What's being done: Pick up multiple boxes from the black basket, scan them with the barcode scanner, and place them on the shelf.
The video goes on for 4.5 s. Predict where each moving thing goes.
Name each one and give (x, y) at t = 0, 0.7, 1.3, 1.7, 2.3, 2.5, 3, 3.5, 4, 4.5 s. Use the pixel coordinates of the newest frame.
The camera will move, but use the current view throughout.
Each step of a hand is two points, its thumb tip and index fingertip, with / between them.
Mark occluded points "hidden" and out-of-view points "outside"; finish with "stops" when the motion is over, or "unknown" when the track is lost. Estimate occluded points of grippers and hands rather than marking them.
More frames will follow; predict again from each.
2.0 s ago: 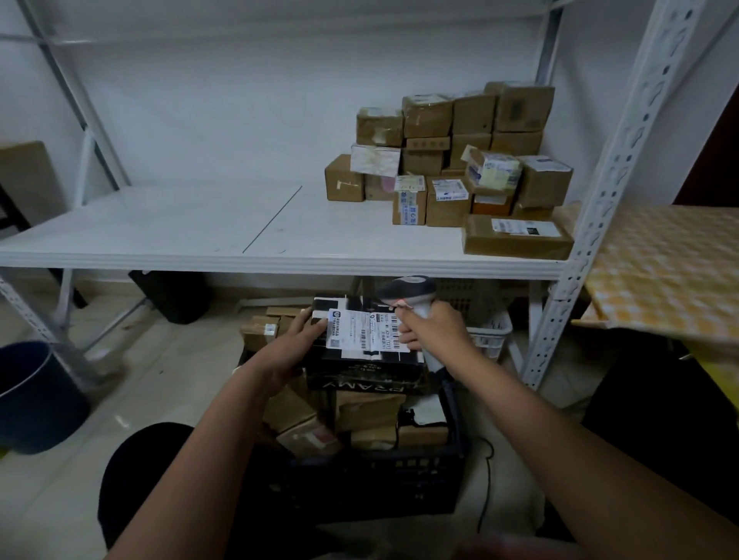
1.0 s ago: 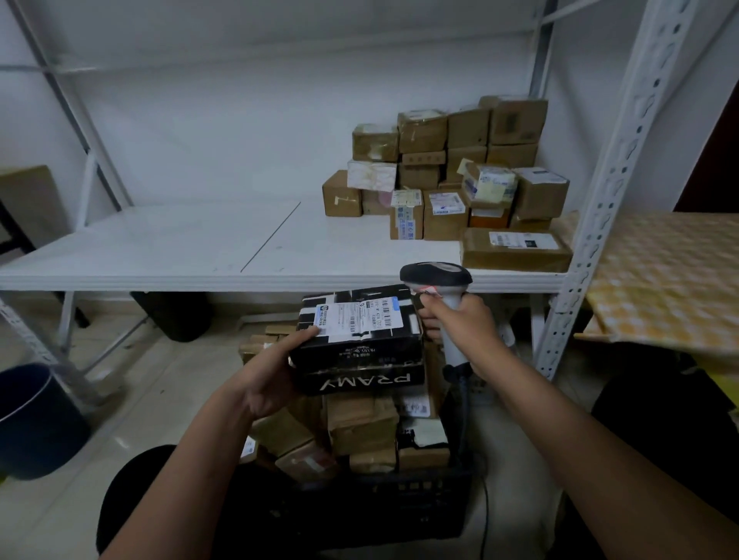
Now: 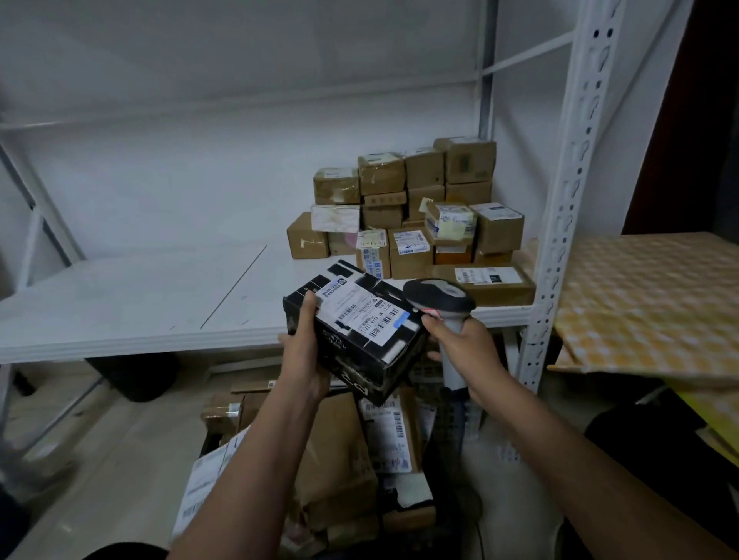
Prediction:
gray and black barcode scanner: (447, 316) (446, 303) (440, 238) (423, 251) (419, 246) (416, 252) (370, 257) (337, 261) (338, 267) (350, 274)
black PRAMY box: (357, 327) (357, 309) (336, 270) (339, 270) (337, 270) (314, 281) (264, 294) (250, 258) (267, 234) (269, 237)
left hand: (322, 287)/(311, 316) (368, 329)/(349, 318) (345, 301)/(330, 295) (344, 300)/(334, 296) (340, 300)/(330, 298) (305, 294)/(313, 302) (285, 292)/(269, 270) (235, 269)/(243, 257) (271, 255)/(269, 238) (289, 268)/(288, 254)
right hand: (425, 314)/(427, 312) (423, 305)/(425, 306) (414, 249)/(422, 266) (402, 265)/(412, 280) (399, 262)/(408, 279) (395, 265)/(406, 278) (356, 268)/(372, 283) (326, 270)/(342, 280) (328, 276)/(342, 283) (341, 285)/(353, 292)

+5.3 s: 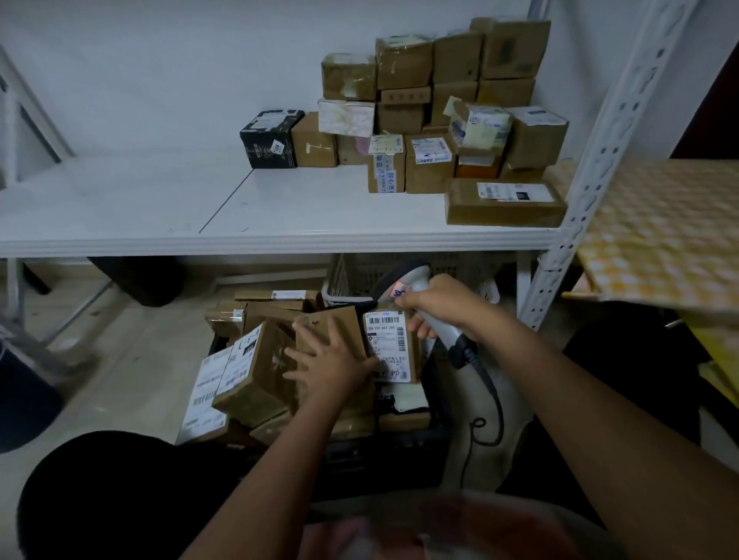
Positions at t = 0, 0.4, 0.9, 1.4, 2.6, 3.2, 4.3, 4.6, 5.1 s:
gray and black barcode scanner: (415, 291) (416, 286) (393, 274) (392, 272) (415, 193) (419, 180) (373, 142) (374, 147) (396, 162)
brown box marked 4-3-41 in red: (338, 369) (327, 354) (343, 309) (346, 313) (346, 243) (336, 240) (292, 103) (298, 94) (297, 99)
left hand: (382, 358)/(328, 315) (326, 319)/(300, 314) (297, 321)/(317, 312) (344, 330)/(336, 321) (349, 274)/(330, 264) (326, 256)/(332, 261) (275, 89)/(264, 115) (302, 115)/(303, 123) (327, 173)/(335, 165)
right hand: (397, 300)/(407, 313) (396, 289)/(401, 303) (371, 273)/(379, 294) (374, 275)/(383, 290) (389, 203)/(396, 219) (394, 190)/(401, 207) (362, 152)/(373, 168) (363, 156)/(373, 173) (381, 172)/(392, 189)

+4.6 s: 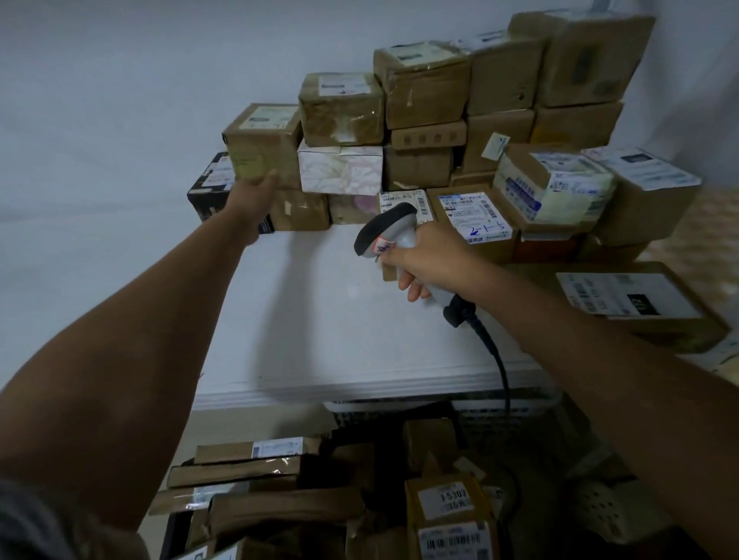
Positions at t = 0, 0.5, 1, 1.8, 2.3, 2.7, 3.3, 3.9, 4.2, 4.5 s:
gray and black barcode scanner: (397, 237) (457, 298) (558, 517) (562, 529) outside outside outside (554, 244) (528, 183) (491, 181)
small yellow-brown box: (450, 522) (450, 522) (439, 521) (396, 490) (403, 508) (406, 511) (396, 523) (345, 276) (355, 66) (356, 52)
left hand: (274, 173)/(277, 180) (328, 318)/(343, 301) outside/(410, 514) outside/(392, 535) outside/(390, 556) outside/(393, 556) outside/(390, 551) (301, 285)/(321, 286) (323, 54)/(334, 78) (340, 36)/(301, 49)
right hand: (380, 251)/(399, 277) (432, 323)/(447, 338) (534, 533)/(533, 551) (526, 540)/outside outside outside outside (518, 260)/(516, 266) (497, 195)/(497, 221) (466, 192)/(469, 220)

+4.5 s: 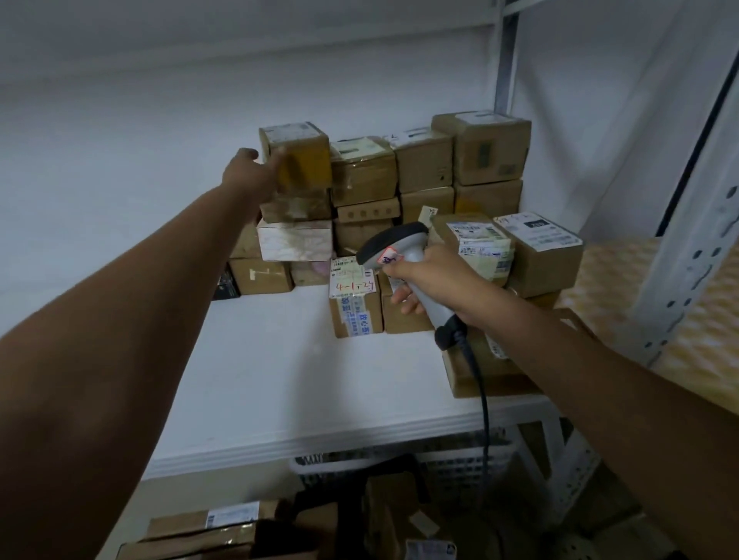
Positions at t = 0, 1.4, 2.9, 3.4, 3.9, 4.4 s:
gray and black barcode scanner: (405, 253) (489, 522) (499, 516) (484, 503) (481, 508) (491, 509)
small brown box with diamond sticker: (427, 537) outside (336, 519) (344, 456) (346, 460) (355, 467)
left hand: (283, 145)/(255, 153) outside/(397, 536) outside outside/(326, 523) outside/(325, 515) (363, 554)/(347, 513)
right hand: (385, 263)/(392, 284) (464, 545)/(469, 554) (460, 527)/(460, 547) (427, 518)/(439, 549) (422, 523)/(437, 551) (432, 520)/(439, 548)

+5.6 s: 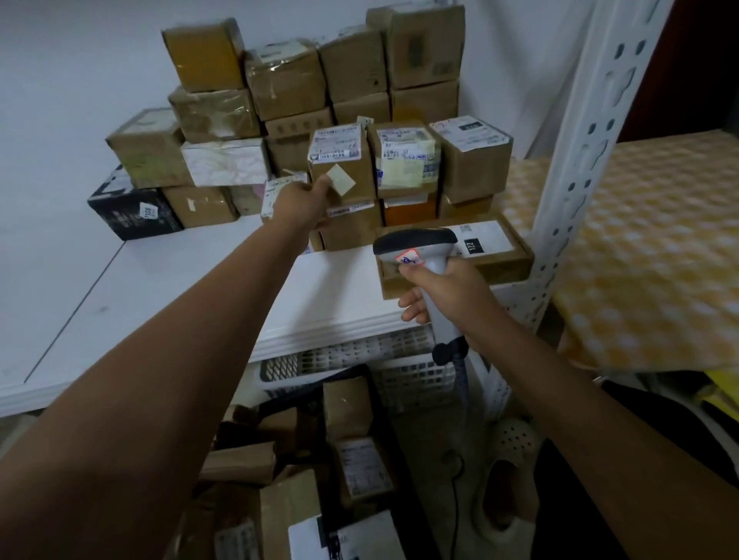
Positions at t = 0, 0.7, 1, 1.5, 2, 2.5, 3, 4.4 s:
gray and black barcode scanner: (427, 260) (384, 411) (416, 483) (430, 465) (413, 345) (384, 287) (357, 275) (380, 327)
brown box with black tape and white label: (369, 539) (369, 539) (383, 539) (332, 488) (233, 363) (287, 301) (283, 304) (298, 347)
left hand: (325, 177)/(323, 193) (329, 483)/(327, 468) outside/(366, 504) (321, 510)/(308, 473) (235, 415)/(168, 355) (309, 364)/(288, 301) (246, 311)/(304, 335) (304, 385)/(308, 374)
right hand: (401, 264)/(403, 285) (361, 424)/(369, 444) (393, 500)/(398, 517) (402, 471)/(405, 490) (379, 356)/(382, 362) (357, 290)/(359, 311) (334, 280)/(335, 297) (345, 346)/(360, 373)

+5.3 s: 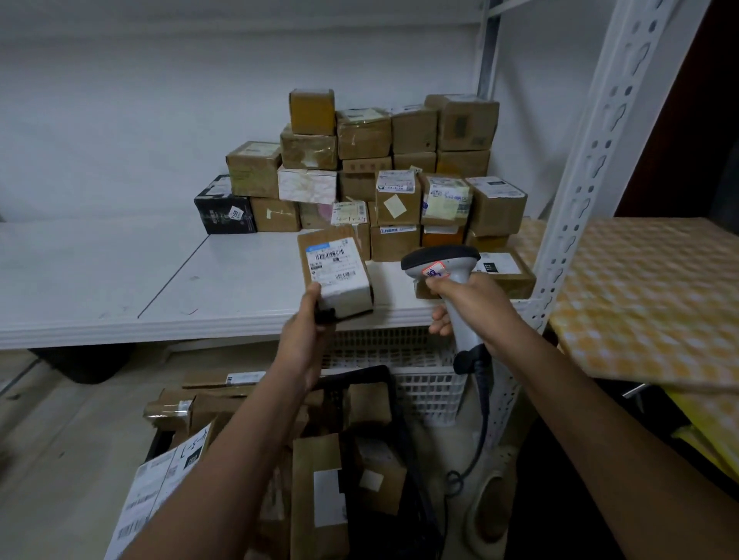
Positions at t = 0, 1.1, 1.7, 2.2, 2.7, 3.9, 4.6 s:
gray and black barcode scanner: (451, 275) (428, 264) (347, 377) (339, 412) (403, 301) (401, 273) (415, 282)
brown box with black tape and white label: (336, 272) (354, 190) (351, 196) stops
brown box marked 4-3-7 in black: (191, 458) (191, 458) (191, 458) (206, 486) (313, 305) (342, 292) (334, 303)
left hand: (321, 288)/(336, 296) (335, 178)/(337, 201) (226, 375)/(219, 367) (226, 468)/(187, 457) (328, 307)/(288, 280) (327, 310)/(344, 324) (341, 334)/(348, 333)
right hand: (427, 280)/(429, 295) (410, 269)/(416, 286) (328, 388)/(338, 413) (320, 424)/(325, 438) (382, 303)/(380, 319) (378, 277)/(379, 285) (391, 290)/(394, 305)

